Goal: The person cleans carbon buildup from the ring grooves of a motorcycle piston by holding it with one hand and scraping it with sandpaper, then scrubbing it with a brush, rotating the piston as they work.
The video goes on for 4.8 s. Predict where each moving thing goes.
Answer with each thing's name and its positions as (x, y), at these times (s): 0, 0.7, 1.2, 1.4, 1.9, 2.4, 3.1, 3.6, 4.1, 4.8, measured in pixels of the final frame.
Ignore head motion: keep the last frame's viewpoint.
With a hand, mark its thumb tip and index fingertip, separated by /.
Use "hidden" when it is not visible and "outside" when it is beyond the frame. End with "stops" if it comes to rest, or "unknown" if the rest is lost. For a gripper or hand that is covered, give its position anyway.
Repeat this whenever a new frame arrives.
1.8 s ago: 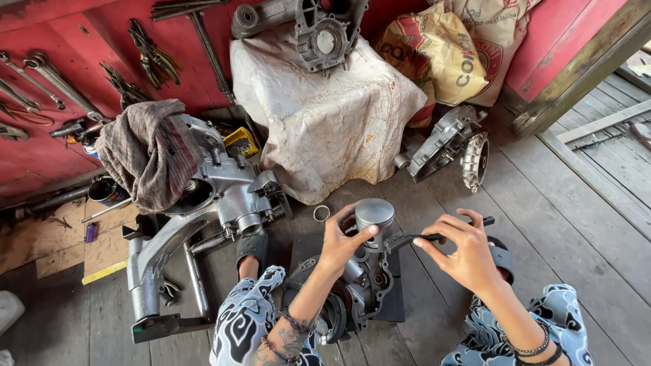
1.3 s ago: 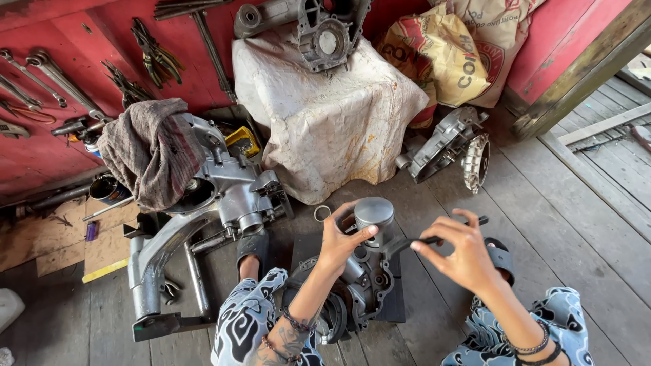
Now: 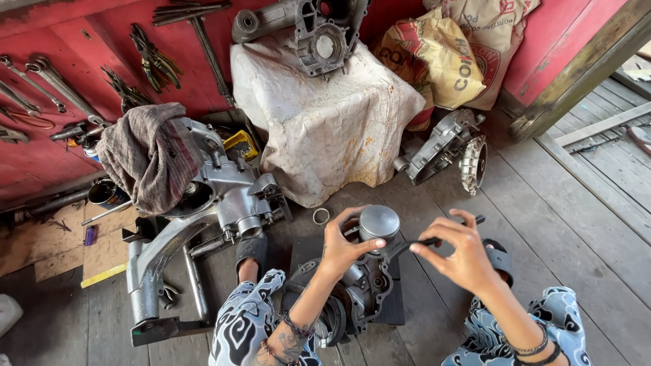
silver motorcycle piston: (379, 230) (383, 231) (384, 249) (386, 258) (390, 269) (389, 261) (388, 251) (386, 241) stops
small black-handled brush: (435, 239) (439, 236) (444, 239) (453, 246) (457, 250) (453, 248) (449, 240) stops
left hand: (387, 241)/(371, 205) (388, 248)/(377, 207) (375, 262)/(387, 220) (368, 268)/(390, 232) (370, 272)/(398, 241) (380, 275)/(393, 232) (390, 262)/(389, 223) (392, 255)/(380, 215) stops
right hand: (415, 246)/(421, 244) (423, 243)/(429, 240) (427, 248)/(433, 244) (424, 257)/(428, 251) (429, 262)/(428, 256) (429, 259)/(431, 254) (433, 247)/(436, 243) (432, 243)/(435, 240) (430, 239)/(433, 238) (426, 243)/(431, 242)

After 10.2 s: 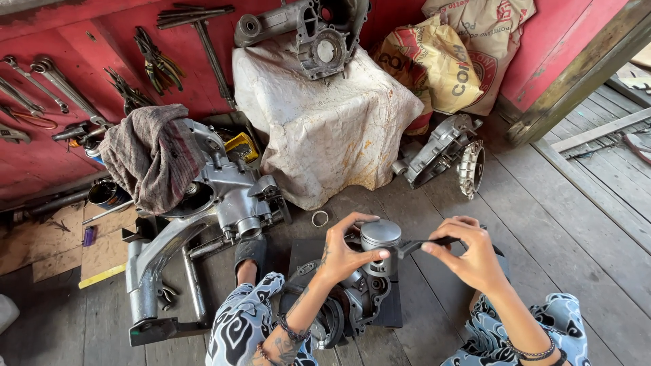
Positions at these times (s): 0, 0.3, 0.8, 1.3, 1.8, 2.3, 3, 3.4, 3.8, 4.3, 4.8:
silver motorcycle piston: (380, 246) (377, 243) (383, 247) (379, 243) (375, 240) (370, 244) (369, 243) (368, 241) (371, 236) (365, 227) (365, 228)
small black-handled brush: (440, 241) (434, 249) (444, 241) (435, 251) (428, 255) (429, 249) (419, 261) (415, 264) (424, 250) (424, 243) (417, 254)
left hand: (391, 252)/(377, 216) (380, 242)/(364, 202) (379, 243)/(370, 207) (373, 239)/(365, 201) (357, 223)/(367, 205) (368, 236)/(354, 222) (359, 228)/(355, 221) (356, 227)/(356, 220) (347, 222)/(360, 214) (361, 226)/(347, 217) (372, 228)/(359, 211)
right hand: (422, 248)/(427, 247) (417, 257)/(420, 255) (424, 245)/(429, 247) (415, 257)/(419, 256) (409, 262)/(414, 261) (410, 257)/(415, 254) (399, 270)/(405, 269) (398, 272)/(405, 270) (405, 259)/(414, 257) (409, 247)/(416, 247) (397, 258)/(404, 256)

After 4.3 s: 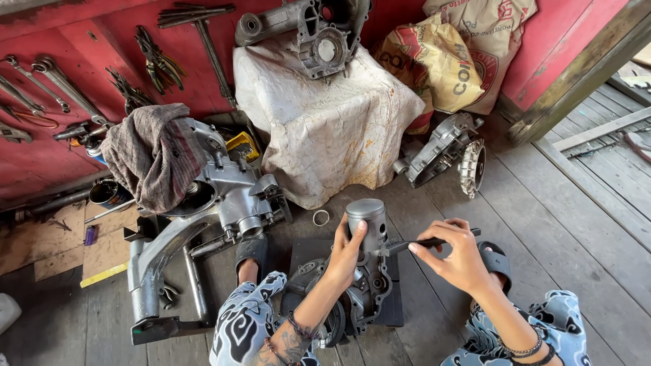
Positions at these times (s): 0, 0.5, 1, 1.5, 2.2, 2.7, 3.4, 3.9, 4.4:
silver motorcycle piston: (367, 225) (368, 226) (364, 225) (372, 234) (372, 235) (371, 230) (377, 234) (366, 236) (372, 237)
left hand: (364, 224)/(349, 215) (375, 226)/(362, 209) (369, 214)/(342, 205) (372, 241)/(358, 224) (350, 228)/(356, 222) (352, 225)/(363, 216) (354, 226)/(374, 219) (344, 222)/(362, 217) (359, 236)/(360, 224)
right hand: (412, 245)/(419, 246) (399, 256)/(406, 255) (414, 245)/(421, 246) (412, 249)/(420, 255) (411, 251)/(421, 252) (406, 258)/(415, 256) (413, 247)/(422, 249) (410, 251)/(417, 251) (405, 263)/(414, 262)

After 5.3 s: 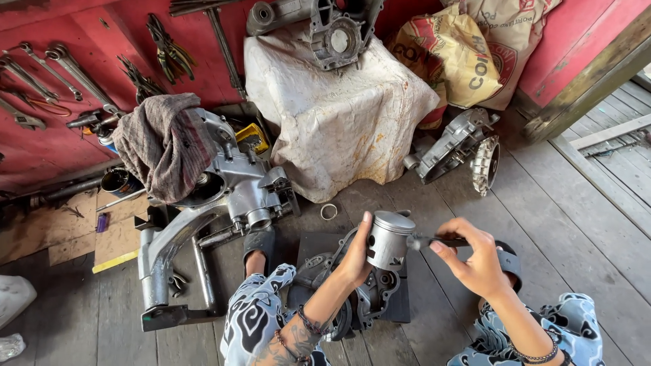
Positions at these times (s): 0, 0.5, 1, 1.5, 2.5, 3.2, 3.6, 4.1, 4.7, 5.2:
silver motorcycle piston: (390, 240) (387, 241) (393, 245) (394, 244) (392, 232) (397, 237) (396, 241) (393, 236) (399, 232) (388, 222)
small black-handled brush: (450, 242) (449, 245) (458, 234) (458, 229) (445, 240) (442, 240) (438, 242) (429, 266) (443, 230) (428, 243)
left hand: (375, 205)/(390, 211) (380, 209)/(389, 214) (379, 231)/(381, 223) (391, 242)/(400, 207) (409, 255)/(384, 196) (389, 258)/(407, 212) (387, 254)/(406, 219) (382, 249)/(402, 216) (391, 249)/(405, 210) (384, 237)/(390, 198)
right hand: (430, 239)/(434, 238) (433, 240)/(431, 239) (440, 238)/(443, 232) (439, 234)/(442, 228) (425, 244)/(429, 240) (430, 237)/(428, 236) (427, 242)/(429, 240) (412, 263)/(413, 260) (437, 230)/(438, 227) (417, 243)/(417, 239)

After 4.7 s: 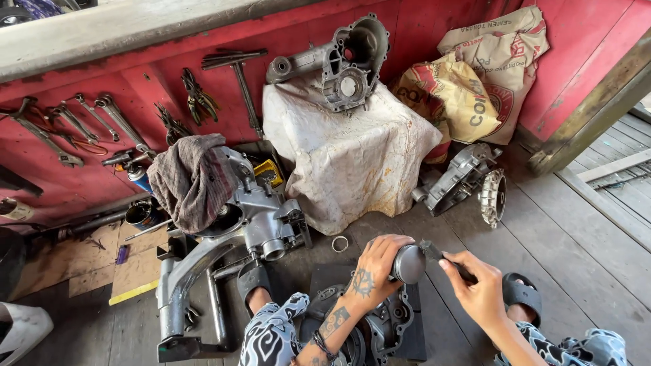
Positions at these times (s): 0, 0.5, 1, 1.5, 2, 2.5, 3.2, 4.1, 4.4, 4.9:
silver motorcycle piston: (407, 264) (396, 255) (398, 260) (399, 263) (399, 262) (398, 265) (406, 270) (409, 278) (362, 249) (369, 249)
small black-handled brush: (451, 263) (436, 277) (424, 284) (431, 277) (435, 269) (433, 286) (440, 274) (442, 292) (473, 271) (459, 270)
left hand: (401, 281)/(412, 242) (393, 270)/(398, 231) (391, 271)/(399, 237) (390, 276)/(401, 241) (394, 274)/(403, 240) (397, 280)/(402, 244) (402, 273)/(412, 249) (407, 297)/(414, 256) (351, 252)/(377, 228) (352, 250)/(384, 233)
right hand: (444, 263)/(445, 260) (426, 276)/(426, 272) (418, 287)/(419, 282) (420, 277)/(422, 272) (431, 269)/(432, 268) (423, 285)/(425, 280) (436, 273)/(441, 272) (434, 289)/(439, 284) (467, 270)/(474, 266) (456, 273)/(460, 262)

